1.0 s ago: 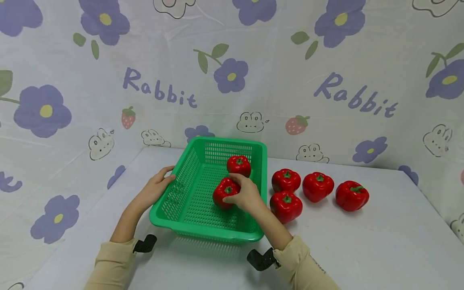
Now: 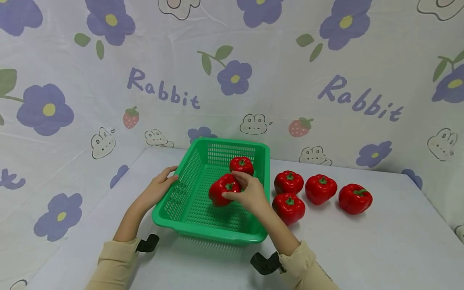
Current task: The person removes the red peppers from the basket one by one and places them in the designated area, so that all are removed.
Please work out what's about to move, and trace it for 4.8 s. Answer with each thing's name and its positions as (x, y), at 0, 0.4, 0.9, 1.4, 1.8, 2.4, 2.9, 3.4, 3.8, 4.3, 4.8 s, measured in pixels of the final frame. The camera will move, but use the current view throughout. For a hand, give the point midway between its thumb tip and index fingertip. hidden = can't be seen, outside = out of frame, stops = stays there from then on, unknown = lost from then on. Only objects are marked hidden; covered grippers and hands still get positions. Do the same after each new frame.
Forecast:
red bell pepper: (225, 190) (234, 184) (253, 177) (281, 178) (301, 182) (322, 191) (325, 201) (325, 211) (324, 216) (323, 217) (320, 214)
right hand: (233, 178) (242, 173) (262, 168) (289, 167) (308, 171) (326, 180) (327, 190) (324, 198) (322, 202) (320, 199) (319, 196)

